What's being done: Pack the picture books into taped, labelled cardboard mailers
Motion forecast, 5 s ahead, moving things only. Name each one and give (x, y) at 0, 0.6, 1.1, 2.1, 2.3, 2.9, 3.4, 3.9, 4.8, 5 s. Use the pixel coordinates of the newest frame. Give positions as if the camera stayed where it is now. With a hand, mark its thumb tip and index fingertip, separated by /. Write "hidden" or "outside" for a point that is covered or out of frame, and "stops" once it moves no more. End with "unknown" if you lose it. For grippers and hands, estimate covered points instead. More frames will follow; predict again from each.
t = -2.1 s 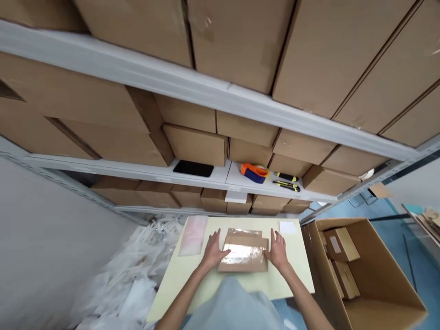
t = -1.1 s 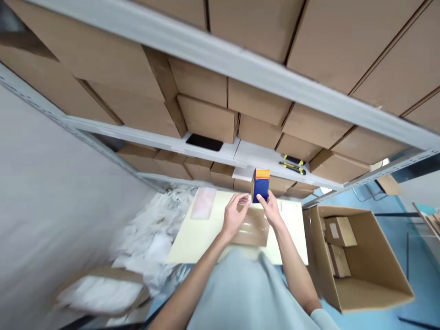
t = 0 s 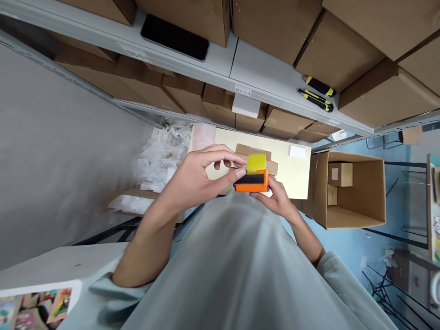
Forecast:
small cardboard box with white label: (253, 155) (253, 155) (253, 155) (253, 155) (253, 155) (253, 155) (251, 158) (251, 162) stops
orange and blue tape dispenser: (252, 178) (262, 190) (260, 199) (261, 174) (261, 170) (260, 168) (259, 165) (295, 172) (280, 176) (283, 180)
left hand: (244, 169)/(246, 164) (260, 190)/(268, 193) unknown
right hand: (249, 194)/(251, 185) (262, 199)/(263, 194) (264, 204)/(266, 203) (259, 179)/(262, 178) (258, 175)/(263, 175) (255, 171)/(261, 172) (256, 170)/(265, 171) (300, 175)/(303, 176) (284, 184)/(283, 183) (285, 185)/(283, 184)

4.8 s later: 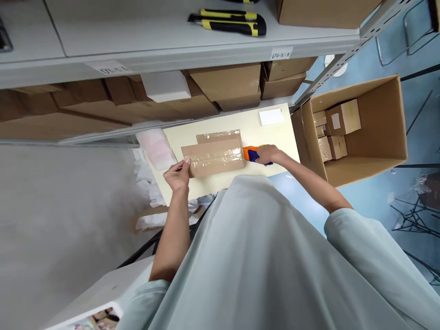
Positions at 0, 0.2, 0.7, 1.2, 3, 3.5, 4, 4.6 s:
small cardboard box with white label: (214, 155) (215, 156) (204, 164) (204, 164) (203, 143) (212, 150) (201, 149) (202, 154)
orange and blue tape dispenser: (258, 154) (263, 157) (211, 98) outside outside stops
left hand: (189, 160)/(187, 162) (188, 162)/(188, 164) (173, 136)/(171, 120) (140, 81)/(93, 21) (186, 169)/(184, 159) (196, 169)/(194, 160) (157, 154)/(173, 149) (195, 170)/(185, 153)
right hand: (260, 164)/(260, 162) (262, 165)/(261, 164) (218, 117)/(225, 105) (94, 7)/outside (236, 151)/(241, 149) (238, 156)/(242, 154) (241, 143)/(235, 144) (227, 153)/(228, 144)

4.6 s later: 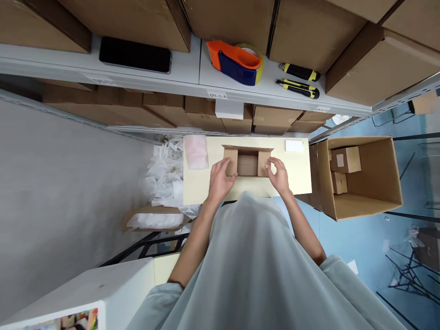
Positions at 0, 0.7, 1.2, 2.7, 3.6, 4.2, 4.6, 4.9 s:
pink book in translucent wrapping: (197, 151) (197, 151) (197, 151) (193, 148) (247, 162) (249, 170) (248, 162) (248, 162)
left hand: (235, 174)/(232, 159) (233, 183)/(223, 164) (235, 181)/(222, 158) (192, 152)/(193, 153) (240, 161)/(247, 160) (242, 166)/(246, 164) (222, 167)/(206, 156) (242, 185)/(231, 164)
right hand: (266, 165)/(266, 159) (269, 164)/(268, 153) (264, 179)/(272, 162) (185, 157)/(188, 161) (256, 162)/(250, 158) (245, 168)/(248, 163) (281, 168)/(285, 160) (259, 188)/(263, 168)

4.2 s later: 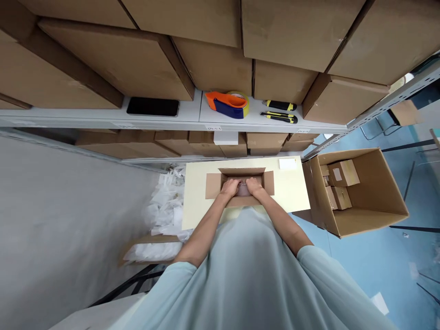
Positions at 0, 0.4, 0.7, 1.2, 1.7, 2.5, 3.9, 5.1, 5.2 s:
small cardboard box with white label: (241, 185) (241, 185) (242, 186) (245, 180) (242, 182) (243, 184) (226, 179) stops
orange and blue tape dispenser: (228, 105) (228, 105) (228, 105) (228, 105) (228, 105) (228, 105) (228, 109) (200, 200) (204, 199)
pink book in translucent wrapping: (243, 189) (237, 180) (237, 180) (237, 180) hidden hidden hidden hidden hidden
left hand: (239, 186)/(244, 184) (219, 188)/(206, 179) (238, 204)/(227, 185) (233, 182)/(231, 166) (229, 182)/(228, 181) (230, 184)/(228, 184) (210, 159)/(212, 151) (184, 188)/(191, 189) (186, 187)/(193, 193)
right hand: (242, 188)/(244, 182) (274, 184)/(278, 177) (255, 206)/(258, 186) (258, 185)/(261, 166) (260, 182)/(258, 181) (262, 183)/(259, 183) (223, 120)/(229, 118) (212, 215)/(216, 206) (216, 215)/(220, 206)

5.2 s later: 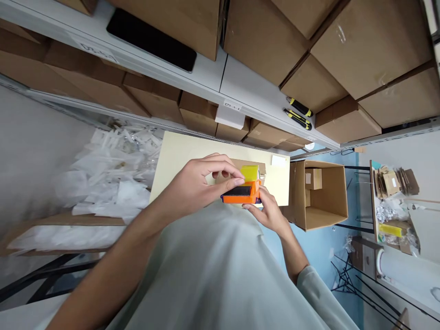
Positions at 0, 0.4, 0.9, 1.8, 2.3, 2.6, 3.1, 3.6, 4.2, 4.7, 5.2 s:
small cardboard box with white label: (249, 165) (249, 165) (249, 165) (232, 169) (234, 169) (241, 171) (243, 172) (239, 173) (241, 173) (249, 177) (249, 177)
orange and blue tape dispenser: (243, 190) (252, 197) (264, 178) (254, 173) (256, 174) (255, 173) (286, 177) (273, 178) (272, 185) (259, 112) (243, 83)
left hand: (242, 176)/(242, 182) (250, 172)/(253, 176) (207, 168)/(203, 171) (213, 168)/(213, 171) (223, 168)/(220, 166) (223, 168)/(220, 166) (220, 169)/(216, 166) (219, 169)/(214, 167) (222, 169)/(217, 167) (261, 135)/(269, 120) (247, 137)/(249, 120)
right hand: (241, 207)/(242, 198) (255, 212)/(256, 207) (269, 184)/(271, 185) (256, 177)/(258, 179) (257, 178)/(261, 180) (258, 177)/(263, 182) (293, 180)/(295, 183) (279, 182)/(281, 184) (274, 187)/(274, 189) (266, 127)/(268, 122) (255, 92)/(258, 82)

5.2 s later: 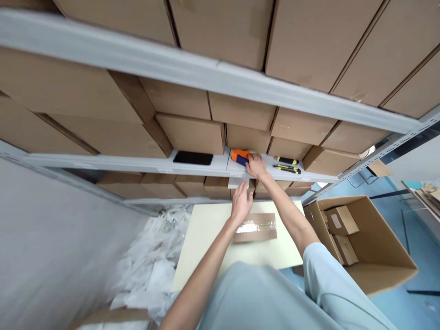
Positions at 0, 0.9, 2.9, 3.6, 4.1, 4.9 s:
small cardboard box with white label: (254, 227) (258, 225) (245, 224) stops
orange and blue tape dispenser: (243, 158) (240, 157) (245, 156) (275, 216) (293, 241) (308, 254)
left hand: (249, 192)/(248, 180) (245, 223)/(241, 228) (225, 195)/(228, 181) (275, 232)/(275, 229) (297, 238)/(290, 232) (313, 258)/(316, 255)

